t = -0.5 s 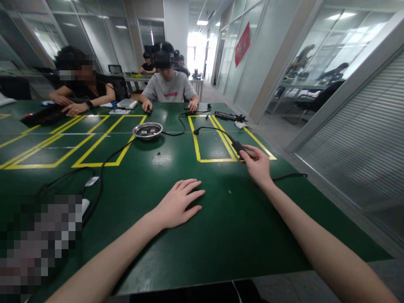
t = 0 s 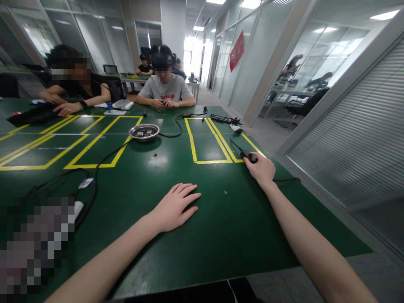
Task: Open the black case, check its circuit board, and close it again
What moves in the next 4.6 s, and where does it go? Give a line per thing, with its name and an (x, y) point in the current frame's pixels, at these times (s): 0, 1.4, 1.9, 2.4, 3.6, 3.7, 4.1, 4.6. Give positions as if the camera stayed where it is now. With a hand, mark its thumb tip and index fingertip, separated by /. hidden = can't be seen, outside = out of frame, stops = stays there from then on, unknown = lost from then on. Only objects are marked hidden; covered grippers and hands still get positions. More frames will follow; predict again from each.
black case top cover: (250, 157) (261, 159) hidden hidden (194, 194) stops
black case bottom half: (249, 160) (253, 163) (249, 161) (231, 167) (199, 227) stops
green circuit board with power cord: hidden (252, 159) (260, 156) (242, 165) (199, 207) (198, 207) (194, 222) (192, 214)
left hand: (196, 208)/(202, 197) (196, 210)/(202, 197) (198, 210)/(203, 197) (199, 208)/(205, 194) (199, 229)/(201, 198) (197, 231)/(198, 199) (183, 220)/(186, 220) (176, 216)/(179, 212)
right hand: (246, 158)/(250, 155) (257, 157)/(260, 156) (252, 157)/(258, 157) (236, 168)/(238, 166) (206, 211)/(201, 202) (206, 208)/(201, 202) (204, 223)/(199, 218) (201, 217)/(196, 211)

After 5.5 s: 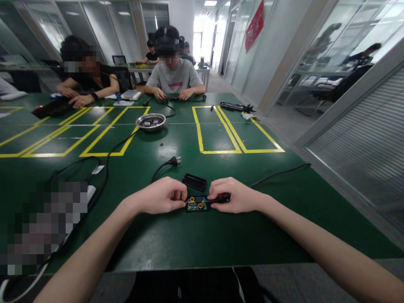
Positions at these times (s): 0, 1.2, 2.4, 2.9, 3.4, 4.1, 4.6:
black case top cover: (194, 182) (195, 182) (195, 198) (196, 197) (196, 199) (206, 183) (270, 136)
black case bottom half: (197, 209) (195, 204) (194, 204) (196, 203) (197, 205) (205, 189) (268, 141)
green circuit board with power cord: (197, 204) (262, 150) stops
left hand: (185, 206)/(183, 207) (185, 185)/(188, 176) (193, 196)/(188, 194) (200, 202)/(185, 200) (203, 207)/(183, 205) (197, 188)/(200, 167) (197, 198)/(205, 190)
right hand: (211, 205)/(212, 205) (202, 185)/(199, 181) (200, 207)/(200, 204) (199, 208)/(198, 200) (200, 210)/(198, 201) (205, 190)/(198, 176) (262, 140)/(272, 132)

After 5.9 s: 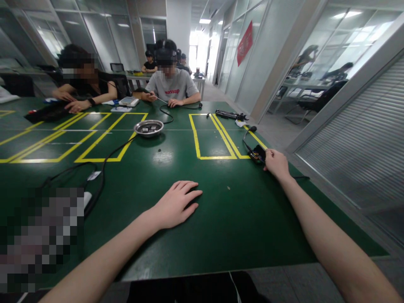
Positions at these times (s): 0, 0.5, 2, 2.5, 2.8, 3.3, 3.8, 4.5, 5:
black case top cover: (261, 152) (265, 151) hidden hidden (193, 195) (191, 179) stops
black case bottom half: (257, 161) (257, 161) (257, 158) (229, 186) (195, 222) (190, 203) stops
green circuit board with power cord: (256, 157) (256, 157) (261, 154) (211, 187) (199, 204) (206, 187) (190, 193) (189, 188) (190, 188)
right hand: (266, 151)/(262, 152) (261, 152)/(265, 147) (253, 157)/(258, 153) (206, 193)/(200, 185) (196, 214)/(190, 205) (220, 189)/(214, 186) (203, 190)/(198, 189) (200, 187)/(195, 188) (205, 186)/(198, 185)

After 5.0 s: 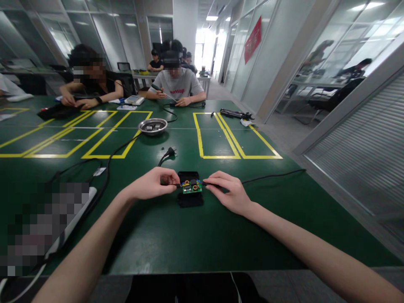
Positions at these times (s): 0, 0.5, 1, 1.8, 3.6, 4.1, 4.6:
black case top cover: (189, 176) (189, 176) (189, 176) (189, 178) (191, 195) stops
green circuit board with power cord: (191, 186) (190, 199) (191, 198) (191, 198) hidden hidden hidden
left hand: (178, 189)/(178, 189) (178, 202)/(177, 201) (177, 197)/(174, 203) (178, 181)/(181, 173) (37, 218)/(28, 206) unknown
right hand: (207, 185)/(200, 184) (204, 198)/(198, 198) (203, 200)/(204, 202) (199, 189)/(192, 183) (200, 205)/(192, 199) stops

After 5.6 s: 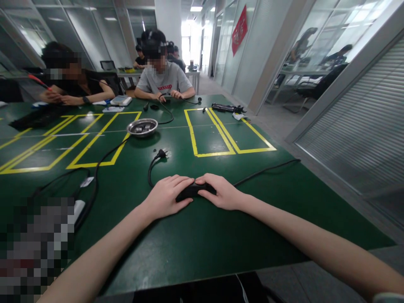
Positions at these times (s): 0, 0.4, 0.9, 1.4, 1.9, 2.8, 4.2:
black case top cover: (191, 191) (192, 193) (192, 187) (205, 171) (257, 142) (257, 144) hidden
black case bottom half: (192, 197) (192, 199) (192, 192) (204, 176) (256, 146) (256, 149) (250, 150)
left hand: (191, 197)/(195, 184) (195, 197)/(194, 188) (195, 195)/(190, 186) (191, 191)/(194, 173) (194, 200)/(198, 191) stops
right hand: (198, 194)/(196, 190) (200, 197)/(194, 194) (198, 193)/(196, 185) (207, 177)/(200, 163) (252, 144)/(256, 138) (256, 147)/(259, 143) (251, 150)/(254, 146)

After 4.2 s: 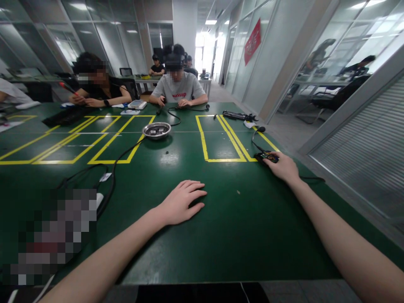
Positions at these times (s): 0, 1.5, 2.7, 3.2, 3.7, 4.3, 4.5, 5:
black case top cover: hidden (203, 177) (203, 177) (203, 177) (203, 177) (203, 176) (203, 177) (204, 186)
black case bottom half: (261, 158) (206, 203) (206, 203) (202, 202) (202, 204) (200, 202) stops
green circuit board with power cord: (270, 157) (200, 192) (201, 192) (199, 196) stops
left hand: (203, 205)/(208, 196) (196, 199)/(201, 186) (188, 182)/(187, 188) (189, 186)/(188, 192) (191, 188)/(190, 194) (190, 184)/(194, 178) (188, 183)/(195, 174) (189, 186)/(197, 183)
right hand: (261, 159)/(265, 154) (208, 193)/(215, 194) (217, 187)/(218, 193) (211, 192)/(215, 196) (213, 195)/(219, 202) (207, 187)/(208, 187) (207, 187)/(202, 178) (208, 188)/(202, 179)

